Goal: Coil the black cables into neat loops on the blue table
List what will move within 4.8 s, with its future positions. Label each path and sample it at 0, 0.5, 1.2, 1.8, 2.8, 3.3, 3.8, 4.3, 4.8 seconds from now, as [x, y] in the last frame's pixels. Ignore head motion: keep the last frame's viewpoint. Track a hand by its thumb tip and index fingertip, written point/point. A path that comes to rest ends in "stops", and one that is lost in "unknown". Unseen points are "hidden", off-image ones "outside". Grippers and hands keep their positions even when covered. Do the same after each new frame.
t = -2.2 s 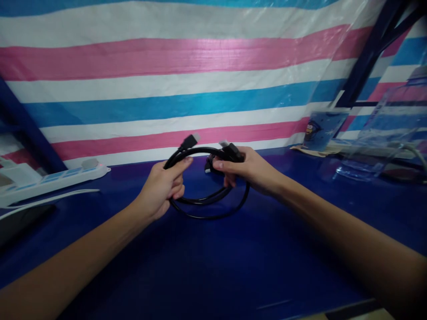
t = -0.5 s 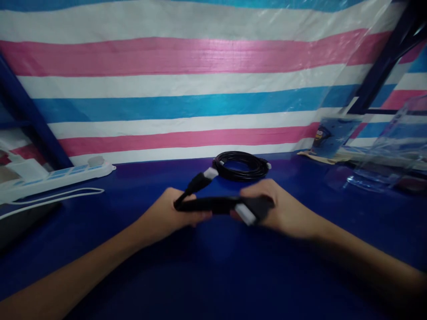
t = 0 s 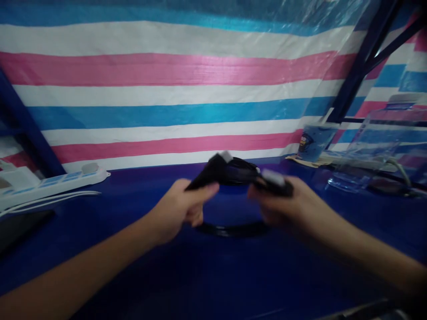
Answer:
coiled black HDMI cable: [234, 200] [233, 160] [233, 164] [235, 164] [238, 156] [235, 159] stops
left hand: [219, 185]/[192, 201] [221, 160]/[217, 160] [221, 157]/[213, 164] [217, 156]/[217, 158] [215, 155]/[210, 165] [225, 147]/[223, 144] [220, 161]/[218, 153] [221, 153]/[218, 150] [218, 153]/[219, 149]
right hand: [248, 197]/[260, 201] [243, 160]/[238, 158] [240, 160]/[246, 161] [244, 156]/[250, 161] [264, 157]/[264, 161] [252, 149]/[252, 154] [246, 150]/[244, 154] [248, 146]/[243, 154] [250, 149]/[249, 154]

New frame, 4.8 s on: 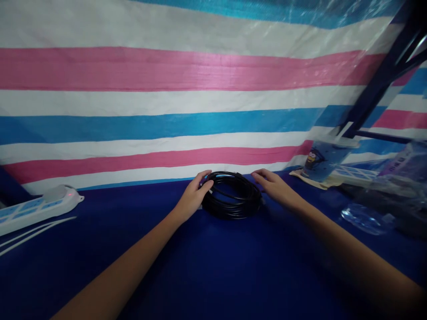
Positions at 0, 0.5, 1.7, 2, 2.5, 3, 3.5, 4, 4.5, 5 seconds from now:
coiled black HDMI cable: [232, 190] [230, 191] [232, 191] [239, 181] [244, 181] [239, 182] [237, 182] [227, 195] [228, 198] [210, 207]
coiled black HDMI cable: [232, 203] [228, 201] [228, 203] [233, 190] [237, 191] [232, 193] [231, 194] [223, 205] [221, 207] [207, 205]
left hand: [212, 181]/[213, 172] [212, 194]/[214, 181] [214, 192]/[210, 167] [222, 194]/[219, 168] [225, 191]/[217, 181] [224, 196]/[216, 189] [221, 187]/[210, 168] [212, 189]/[208, 183] [188, 190]/[189, 187] [188, 202]/[197, 199]
right hand: [252, 173]/[249, 177] [249, 184]/[242, 178] [244, 194]/[244, 191] [259, 191]/[256, 186] [251, 190]/[256, 183] [247, 196]/[249, 189] [246, 191]/[250, 173] [240, 195]/[243, 197] [234, 205]/[232, 194] [186, 200]/[187, 201]

